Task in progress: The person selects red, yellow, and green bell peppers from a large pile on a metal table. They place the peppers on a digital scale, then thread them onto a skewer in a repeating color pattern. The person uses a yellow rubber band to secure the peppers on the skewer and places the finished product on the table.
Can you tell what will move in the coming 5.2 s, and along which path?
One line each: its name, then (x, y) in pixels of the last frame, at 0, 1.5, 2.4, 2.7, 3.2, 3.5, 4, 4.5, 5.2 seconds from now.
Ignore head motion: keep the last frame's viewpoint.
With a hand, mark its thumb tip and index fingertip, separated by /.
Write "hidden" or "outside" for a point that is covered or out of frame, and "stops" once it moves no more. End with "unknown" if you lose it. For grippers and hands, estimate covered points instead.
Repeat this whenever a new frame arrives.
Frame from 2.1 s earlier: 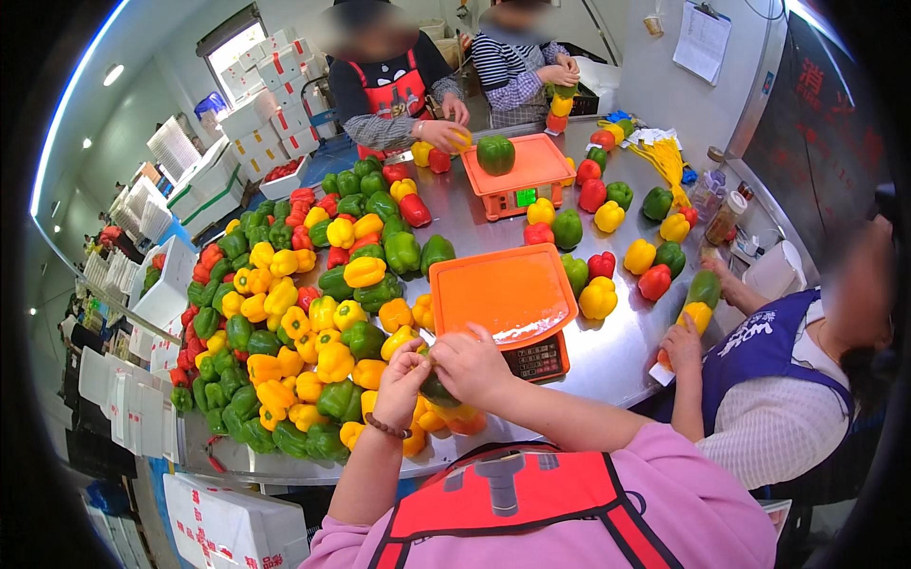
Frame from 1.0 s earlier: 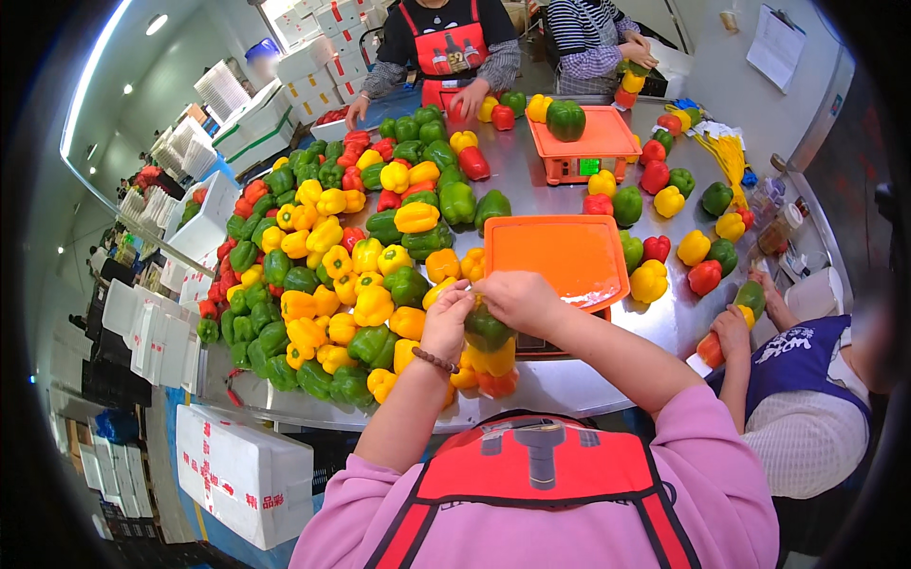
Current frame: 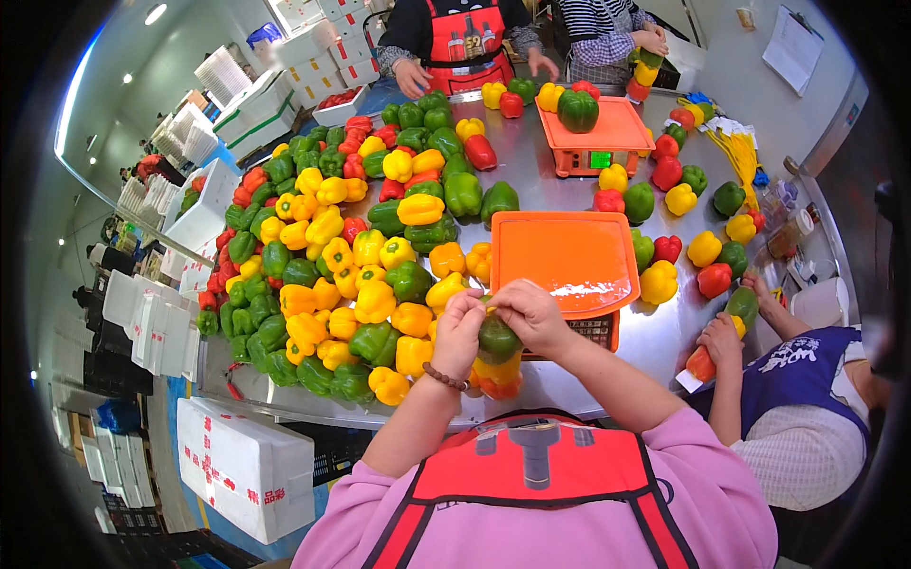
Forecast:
pack of three bell peppers: (497, 358) (508, 362) (507, 314) (522, 302) (536, 167) (528, 162) stops
left hand: (479, 306)/(483, 309) (506, 332)/(503, 328) (446, 284)/(498, 270) (486, 284)/(520, 272) (443, 320)/(450, 315) (430, 341)/(437, 338) (456, 309)/(458, 305) (446, 307)/(446, 301) (447, 410)/(424, 376)
right hand: (498, 312)/(495, 304) (525, 298)/(521, 296) (526, 369)/(508, 334) (539, 356)/(520, 323) (537, 167)/(533, 182) (524, 170)/(528, 180) (580, 158)/(573, 156) (681, 305)/(677, 295) (472, 391)/(467, 350)

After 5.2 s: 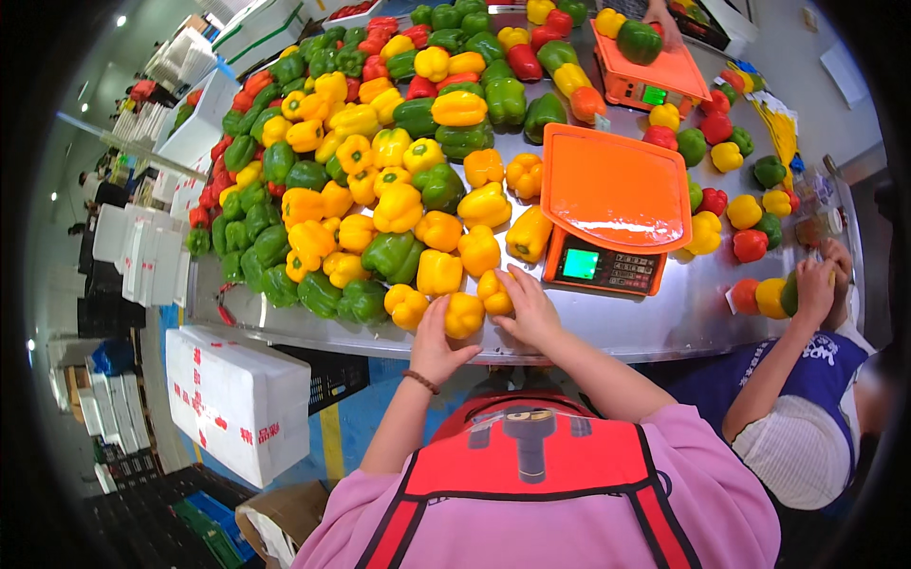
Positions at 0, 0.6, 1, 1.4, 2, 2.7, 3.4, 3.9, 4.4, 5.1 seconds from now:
small lobed yellow bell pepper: (495, 292) (550, 261) (622, 193) (493, 293) (486, 297) stops
yellow bell pepper: (438, 272) (438, 272) (438, 272) (443, 265) (478, 264) (638, 195) (652, 192) stops
green bell pepper: (438, 188) (438, 188) (438, 188) (438, 188) (438, 188) (442, 187) (618, 167) (605, 181) stops
small yellow bell pepper: (463, 316) (444, 324) stops
left hand: (470, 338)/(448, 298) (448, 326)/(415, 297) (446, 296)/(419, 268) (456, 282)/(423, 249) (451, 246)/(471, 245) (441, 205)/(423, 166) (624, 195)/(618, 143) (467, 307)/(441, 257) (446, 277)/(435, 241) (288, 204)/(271, 188)
right hand: (499, 319)/(500, 272) (557, 293)/(571, 245) (618, 217)/(643, 178) (500, 318)/(498, 277) (508, 307)/(489, 256) (625, 213)/(663, 181) (636, 218)/(676, 184) (557, 338)/(562, 300) (484, 306)/(489, 260) (510, 281)/(519, 261)

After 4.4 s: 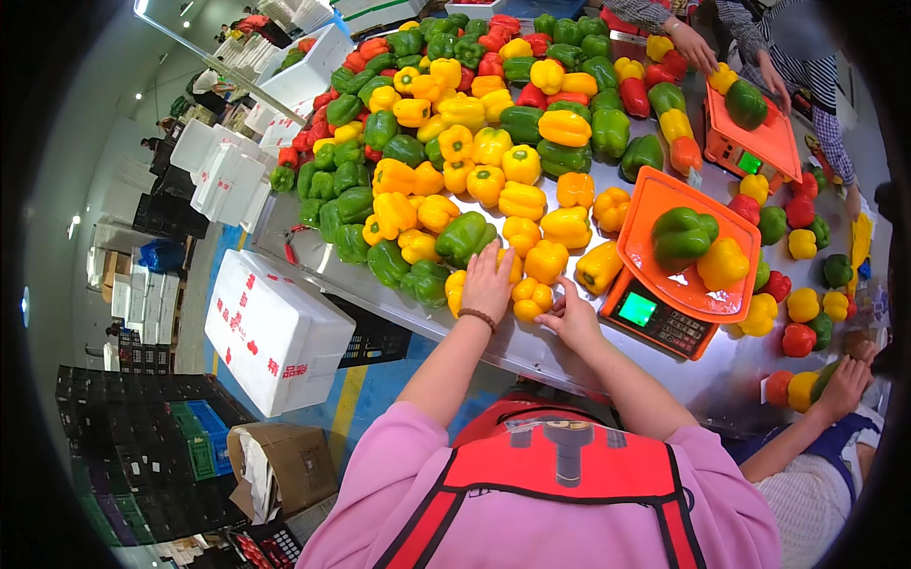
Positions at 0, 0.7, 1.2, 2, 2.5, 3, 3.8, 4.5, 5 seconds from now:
smooth red bell pepper: hidden (378, 155) (407, 175) (469, 221) (512, 234) (496, 217) (489, 205) (637, 257) (704, 287)
lobed red bell pepper: hidden hidden hidden hidden hidden hidden (390, 121) (341, 115) (463, 190)
yellow bell pepper: hidden (385, 100) (385, 100) (385, 100) (395, 111) (434, 64) stops
left hand: (511, 284)/(511, 248) (380, 171)/(367, 152) (383, 160)/(372, 143) (402, 159)/(411, 136) (383, 87)/(378, 89) (414, 94)/(416, 86) (392, 130)/(389, 114) (325, 110)/(336, 108) (428, 183)/(459, 173)
right hand: (538, 322)/(556, 280) (568, 306)/(582, 289) (547, 279)/(562, 264) (419, 202)/(438, 152) (466, 206)/(514, 185) (454, 197)/(498, 178) (460, 197)/(503, 179) (613, 268)/(685, 272) (687, 295)/(737, 298)

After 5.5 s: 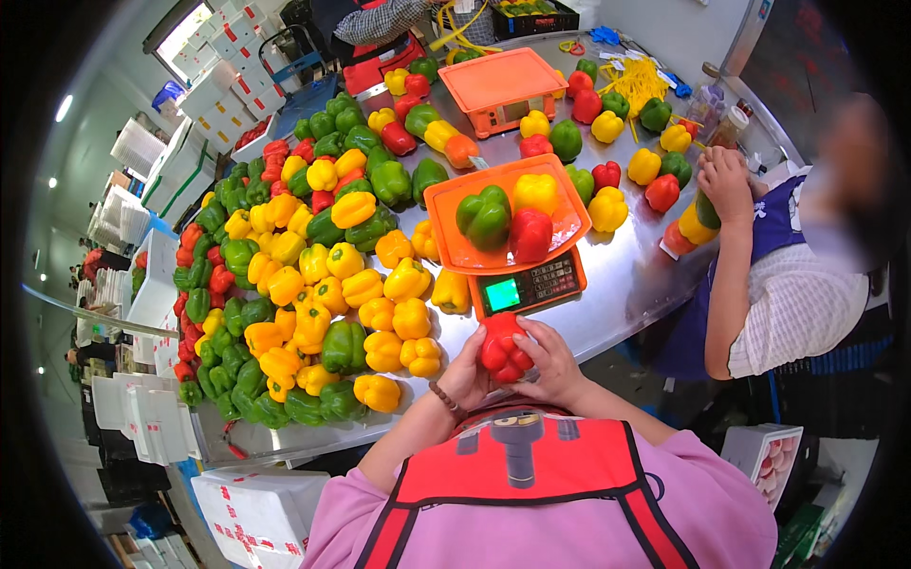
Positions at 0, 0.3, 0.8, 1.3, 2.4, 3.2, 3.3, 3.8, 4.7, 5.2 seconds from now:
yellow bell pepper: (535, 195) (535, 195) (535, 195) (534, 193) (529, 198) (660, 277) (662, 275) (661, 259) stops
green bell pepper: (484, 218) (484, 218) (484, 218) (484, 218) (474, 213) (628, 286) (630, 283) (625, 276) stops
smooth red bell pepper: (530, 235) (530, 235) (530, 235) (530, 235) (530, 235) (650, 311) (652, 308) (653, 295) stops
lobed red bell pepper: (504, 349) (500, 344) (384, 276) (372, 267) (372, 267) (372, 267) (372, 267) (372, 267) (366, 280) (396, 262)
left hand: (477, 325)/(508, 326) (479, 326)/(497, 326) (404, 290)/(363, 269) (475, 267)/(430, 218) (485, 248)/(445, 188) (620, 307)/(614, 249) (623, 306)/(614, 249) (619, 317)/(595, 258) (371, 352)/(351, 338) (421, 284)/(377, 247)
right hand: (508, 383)/(514, 337) (513, 375)/(513, 330) (563, 289)/(568, 268) (544, 193)/(558, 180) (543, 201)/(561, 182) (667, 284)/(670, 270) (668, 281)/(672, 267) (679, 279)/(686, 272) (371, 296)/(373, 262) (437, 378)/(427, 345)

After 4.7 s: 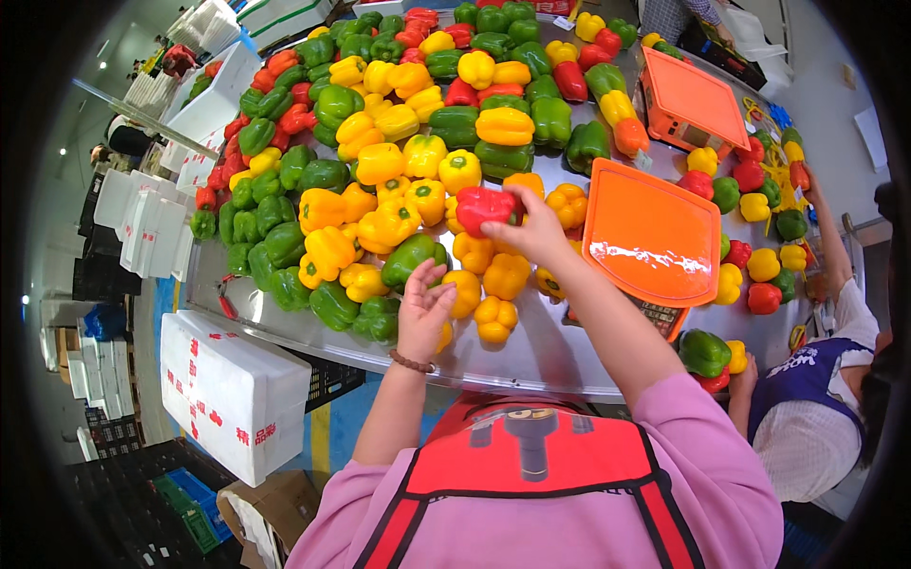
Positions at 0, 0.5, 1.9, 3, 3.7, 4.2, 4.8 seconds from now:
small lobed yellow bell pepper: (495, 317) (496, 328) (674, 248) stops
lobed red bell pepper: (487, 211) (553, 223) (637, 238) (637, 238) (637, 238) (639, 236) (649, 261)
large green bell pepper: (337, 107) (337, 107) (337, 107) (337, 107) (338, 104) (451, 125) (646, 201)
left hand: (454, 293)/(434, 262) (566, 263)/(543, 195) (419, 274)/(391, 254) (389, 141)/(360, 127) (345, 107)/(323, 93) (422, 115)/(428, 105) (635, 163)/(613, 165)
right hand: (486, 233)/(502, 194) (499, 349)/(508, 311) (676, 271)/(710, 251) (546, 284)/(555, 265) (535, 298)/(545, 280) (622, 261)/(652, 223) (653, 335)/(689, 308)

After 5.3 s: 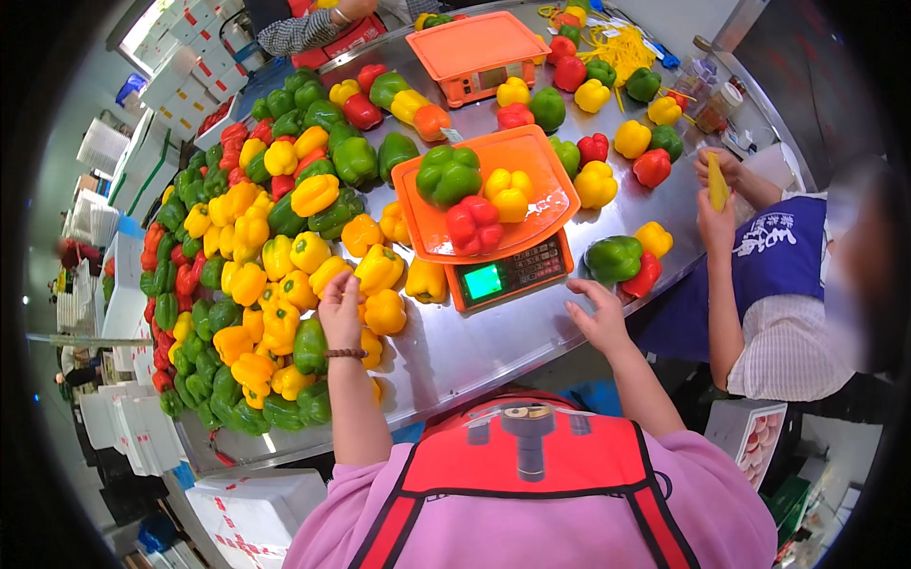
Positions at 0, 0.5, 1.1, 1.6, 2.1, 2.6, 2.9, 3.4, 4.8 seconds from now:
small lobed yellow bell pepper: (508, 195) (508, 195) (508, 195) (541, 181) (410, 353) stops
small yellow bell pepper: (362, 391) (362, 391) (362, 391) (362, 391) (362, 390) (386, 377) (355, 387) (356, 368) (356, 368)
orange-yellow bell pepper: (397, 223) (397, 223) (397, 223) (397, 223) (397, 223) (397, 223) (397, 223) (397, 223) (511, 181)
left hand: (352, 277)/(350, 272) (340, 317)/(337, 309) (332, 344)/(329, 334) (328, 357)/(318, 349) (372, 404)/(345, 376) (398, 386)/(365, 358) (373, 396)/(343, 373) (284, 385)/(276, 381) (375, 353)/(365, 336)
right hand: (570, 304)/(573, 283) (507, 162)/(503, 153) (504, 144)/(505, 144) (542, 196)/(558, 160) (418, 375)/(406, 336) (411, 402)/(393, 351) (385, 341)/(373, 307) (350, 260)/(345, 245) (526, 193)/(532, 135)

